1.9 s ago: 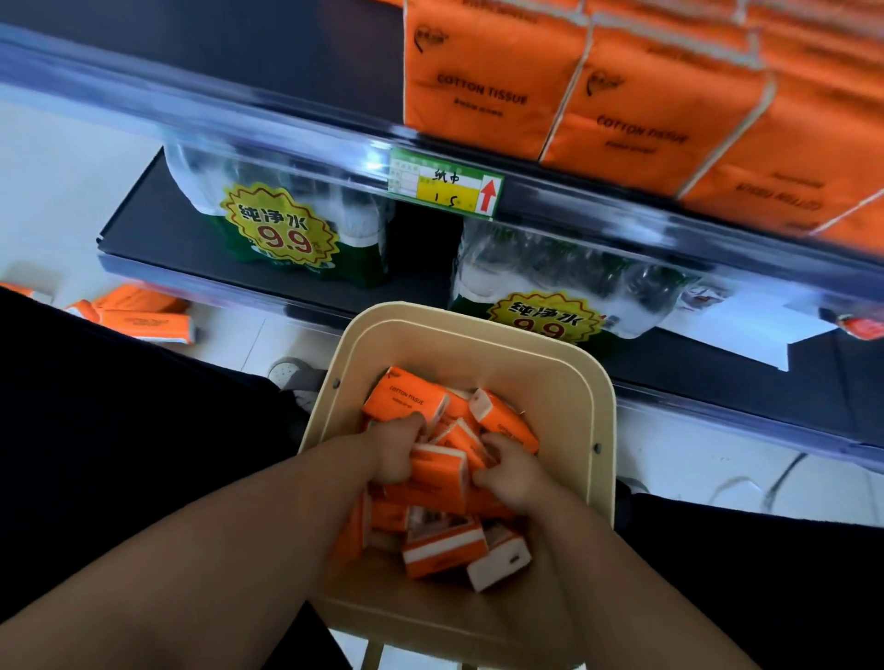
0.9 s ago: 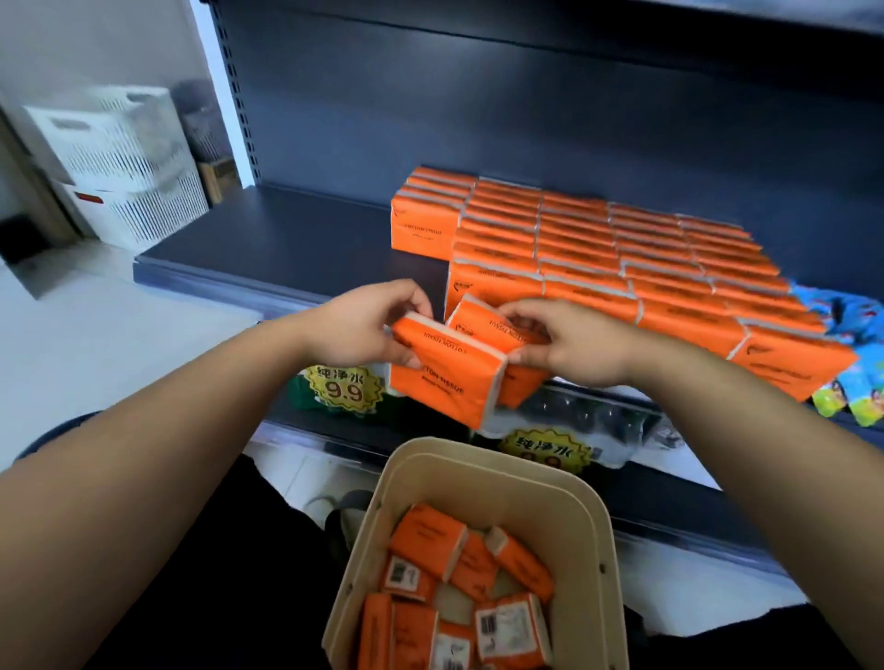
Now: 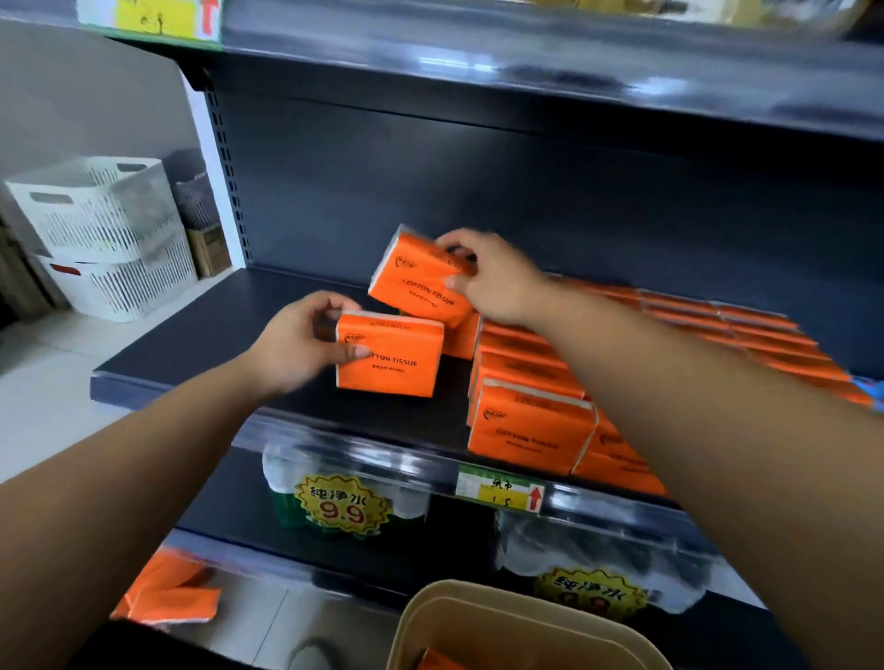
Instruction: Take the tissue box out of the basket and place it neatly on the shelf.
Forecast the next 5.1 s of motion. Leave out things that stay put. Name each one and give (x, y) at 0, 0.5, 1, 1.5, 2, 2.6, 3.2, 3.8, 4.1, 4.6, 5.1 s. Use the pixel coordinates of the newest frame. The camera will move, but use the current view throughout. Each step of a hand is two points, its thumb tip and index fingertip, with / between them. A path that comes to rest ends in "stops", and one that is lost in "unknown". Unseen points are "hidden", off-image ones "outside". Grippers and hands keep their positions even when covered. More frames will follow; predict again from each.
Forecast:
orange tissue pack: (391, 354) (402, 361) (432, 354) (438, 354) (416, 356) stops
orange tissue pack: (421, 276) (427, 315) (436, 311) stops
orange tissue pack: (439, 662) (439, 662) (439, 662) (439, 662) (439, 662) (439, 662) (439, 662) (439, 662) outside outside outside
left hand: (360, 354)/(356, 318) (376, 359)/(371, 328) (423, 350)/(393, 307) (431, 341)/(397, 279) (605, 364)/(570, 305) (648, 609)/(632, 530) outside/(489, 625) outside outside outside/(481, 653) outside
right hand: (446, 282)/(433, 249) (442, 313)/(436, 296) (476, 319)/(450, 300) (535, 332)/(518, 293) (693, 400)/(691, 323) (690, 590)/(678, 514) outside/(586, 658) outside outside outside outside/(524, 669)

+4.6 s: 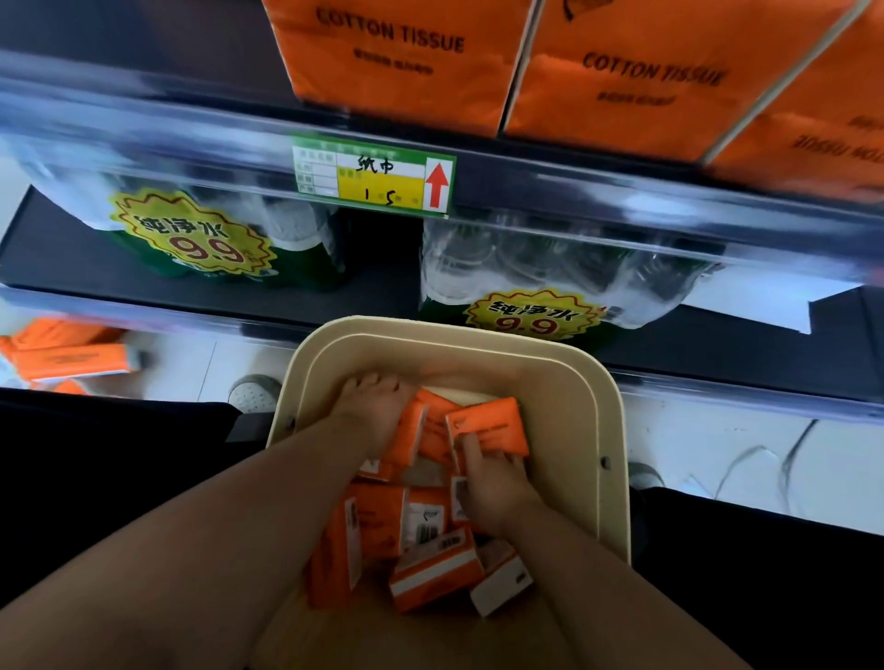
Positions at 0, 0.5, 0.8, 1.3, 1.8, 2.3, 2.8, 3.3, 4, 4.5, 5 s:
orange tissue pack: (403, 431) (395, 452) (393, 461) (392, 401) (334, 288) outside outside outside outside stops
orange tissue pack: (488, 428) (468, 441) (477, 454) (468, 424) (418, 355) (191, 149) outside outside outside outside outside
left hand: (405, 438)/(419, 377) (382, 455)/(396, 398) (380, 459)/(390, 417) (381, 412)/(389, 392) (285, 323)/(337, 254) outside outside outside outside outside (721, 263)/outside
right hand: (461, 484)/(458, 436) (484, 431)/(465, 386) (479, 452)/(477, 425) (478, 461)/(474, 418) (421, 444)/(403, 380) (65, 188)/outside outside outside outside outside outside

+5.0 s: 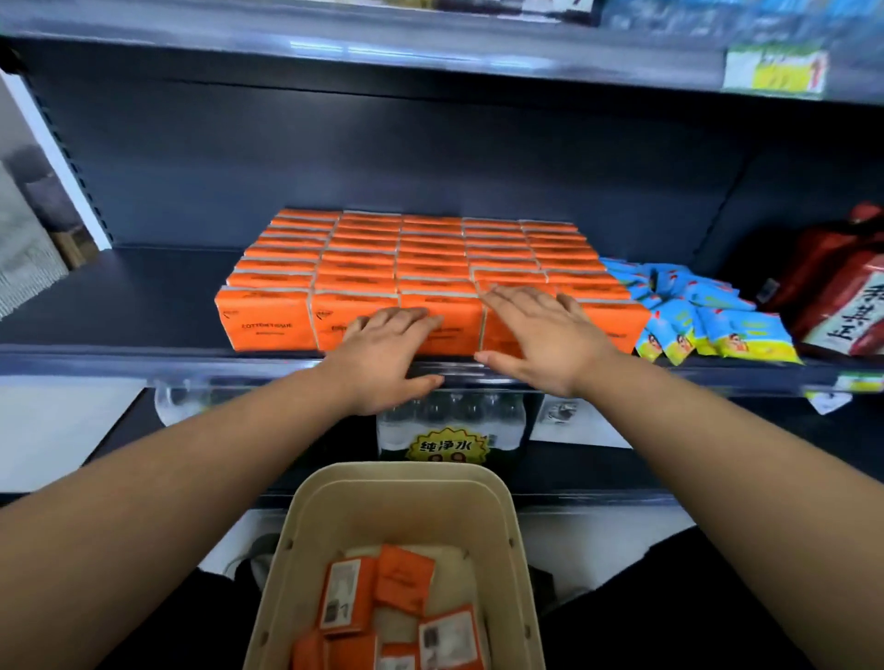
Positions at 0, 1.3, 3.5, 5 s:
orange tissue pack: (308, 652) (308, 652) hidden (139, 239)
orange tissue pack: outside outside hidden (215, 210)
left hand: (444, 373)/(441, 305) (372, 626)/(375, 575) unknown
right hand: (477, 349)/(481, 282) outside/(432, 603) unknown

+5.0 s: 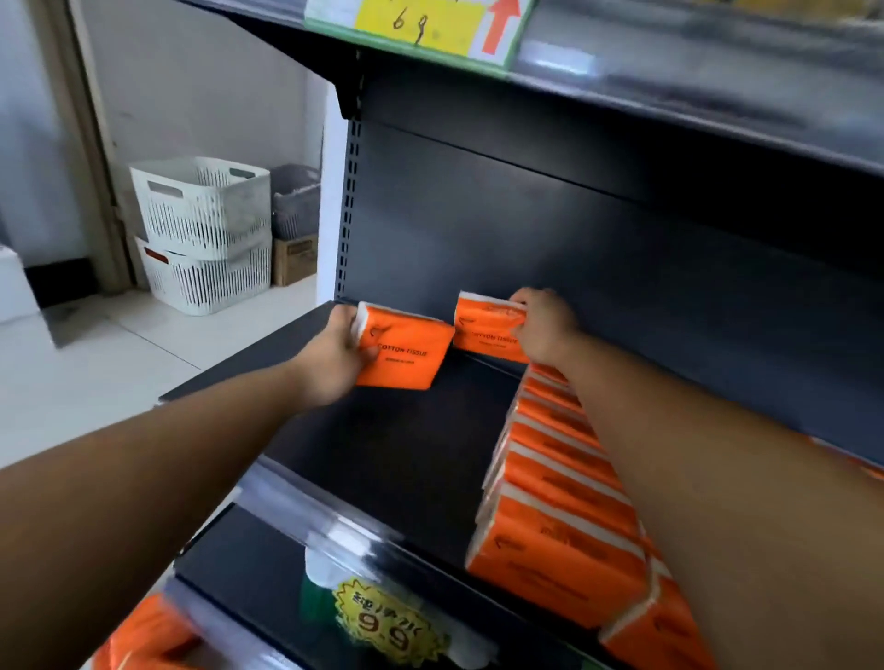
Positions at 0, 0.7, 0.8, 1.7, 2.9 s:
orange tissue pack: (402, 347) (440, 352) (449, 350) (491, 358) (615, 442)
orange tissue pack: (492, 327) (494, 340) (494, 337) (497, 319) (648, 395)
left hand: (373, 346)/(363, 321) (407, 356)/(398, 328) (419, 353)/(410, 324) (460, 368)/(447, 317) outside/(848, 507)
right hand: (521, 325)/(511, 302) (516, 324)/(507, 299) (489, 332)/(471, 306) (496, 338)/(508, 301) outside

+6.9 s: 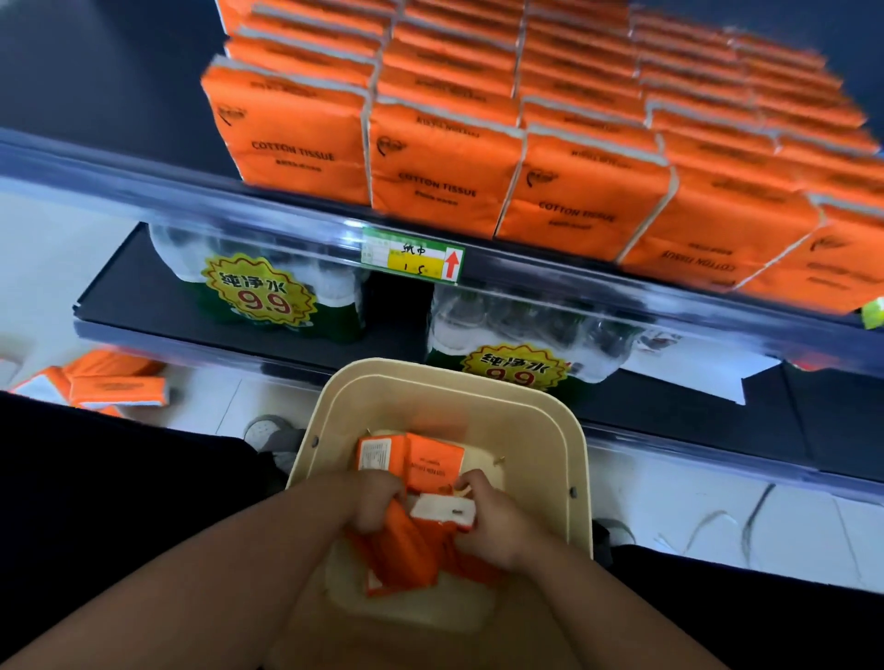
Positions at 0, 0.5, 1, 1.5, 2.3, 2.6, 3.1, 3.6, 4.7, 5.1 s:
orange tissue pack: (401, 547) (416, 442) (316, 263) outside (163, 2) (189, 10) (238, 19) outside outside outside
orange tissue pack: (449, 528) (489, 418) (400, 136) outside outside outside outside outside stops
left hand: (390, 519)/(397, 514) (402, 436)/(419, 397) (268, 237)/(293, 173) outside outside outside (213, 27)/outside (211, 18)/outside (482, 139)/outside (494, 349)/(523, 247)
right hand: (453, 538)/(455, 490) (471, 387)/(468, 365) (400, 181)/(322, 19) outside outside outside outside outside (660, 111)/outside (600, 295)/(608, 215)

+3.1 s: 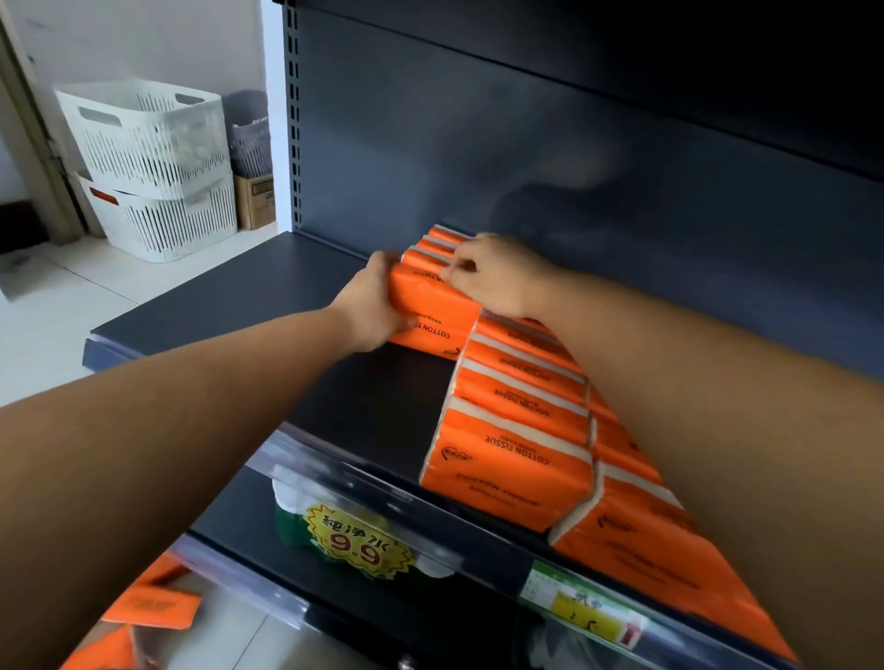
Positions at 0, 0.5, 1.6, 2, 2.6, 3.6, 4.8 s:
orange tissue pack: (432, 312) (441, 306) (442, 329) (442, 329) (442, 329) hidden hidden
orange tissue pack: (425, 263) (450, 271) (450, 271) (450, 271) (450, 271) hidden hidden
left hand: (412, 317)/(397, 253) (417, 316)/(411, 230) (782, 613)/(792, 449) outside outside outside outside
right hand: (443, 269)/(453, 273) (490, 297)/(496, 271) outside outside outside outside outside

